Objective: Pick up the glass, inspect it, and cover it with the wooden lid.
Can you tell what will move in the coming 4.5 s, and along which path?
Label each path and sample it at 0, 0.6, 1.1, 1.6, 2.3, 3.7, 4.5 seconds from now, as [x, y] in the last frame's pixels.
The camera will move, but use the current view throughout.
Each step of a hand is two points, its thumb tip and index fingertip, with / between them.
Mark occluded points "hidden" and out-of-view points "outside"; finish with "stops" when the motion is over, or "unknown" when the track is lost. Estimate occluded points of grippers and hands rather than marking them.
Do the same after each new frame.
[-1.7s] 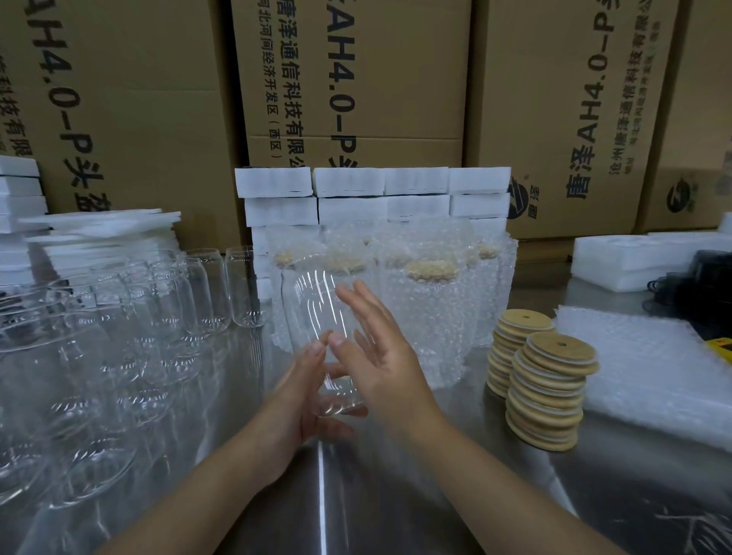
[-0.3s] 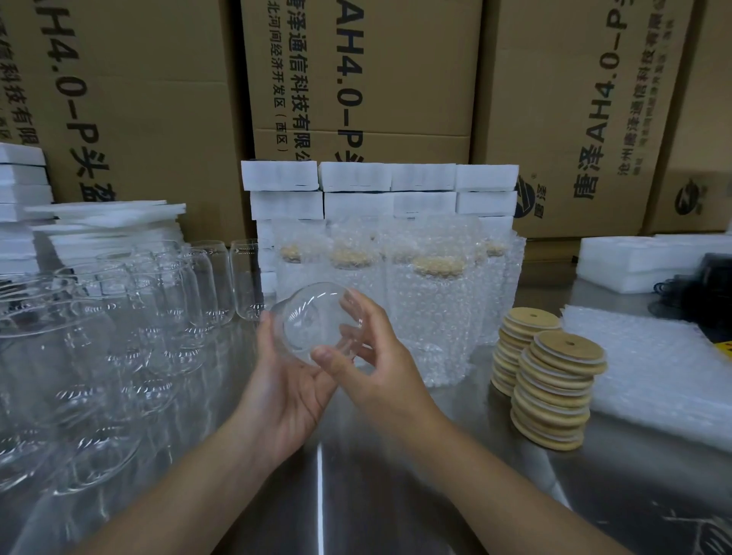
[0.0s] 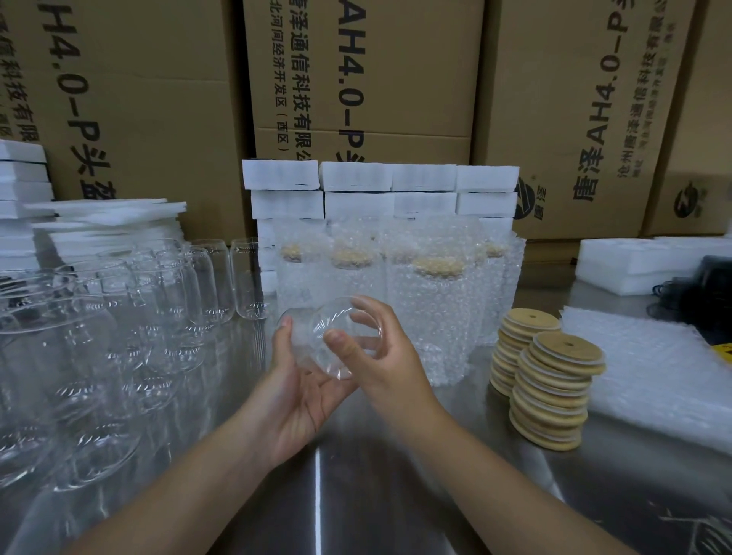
clear drinking glass: [328, 339] [291, 348] [324, 356] [329, 355] [368, 351] [351, 357] [303, 333]
round wooden lid: [567, 348] [567, 348] [561, 346] [454, 255] [425, 293] [365, 302] [287, 258]
bubble wrap bag: [652, 366] [652, 366] [652, 366] [652, 366] [652, 366] [644, 369] [406, 435]
left hand: [295, 310]/[359, 327] [272, 307]/[317, 323] [328, 338]/[312, 314] [358, 359]/[312, 297] [383, 398]/[365, 300] [388, 393]/[340, 294] [342, 337]/[272, 272]
right hand: [319, 335]/[341, 297] [338, 340]/[329, 331] [540, 345]/[559, 339] [410, 284]/[478, 214] [415, 290]/[420, 275] [602, 349]/[629, 349] [366, 381]/[380, 393]

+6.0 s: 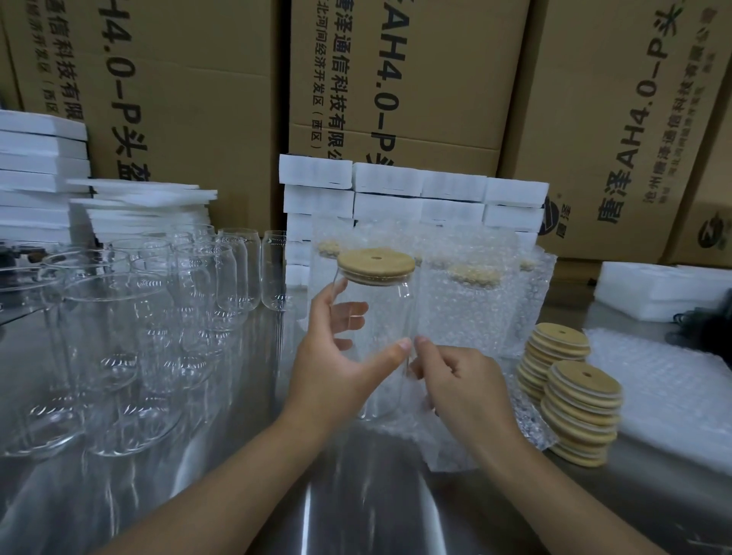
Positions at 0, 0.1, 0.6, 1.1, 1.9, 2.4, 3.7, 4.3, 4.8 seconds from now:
clear drinking glass: [373, 343] [380, 347] [414, 365] [441, 340] [447, 351] [370, 330] [351, 314] [334, 316] [338, 309]
round wooden lid: [376, 264] [385, 271] [443, 300] [488, 282] [474, 283] [353, 264] [353, 256] [333, 260] [339, 254]
bubble wrap bag: [457, 414] [459, 415] [447, 411] [437, 389] [436, 398] [403, 407] [348, 306] [332, 301] [336, 297]
left hand: [411, 348]/[355, 276] [417, 354]/[362, 278] [394, 327]/[393, 284] [381, 339]/[392, 361] [460, 443]/[410, 287] [410, 348]/[340, 276] [386, 344]/[328, 280] [359, 326]/[312, 280] [326, 284]/[281, 235]
right hand: [415, 331]/[409, 375] [421, 322]/[413, 364] [394, 350]/[429, 313] [425, 326]/[475, 295] [430, 330]/[464, 301] [426, 332]/[436, 283] [418, 340]/[447, 283] [404, 358]/[419, 311] [452, 321]/[450, 314]

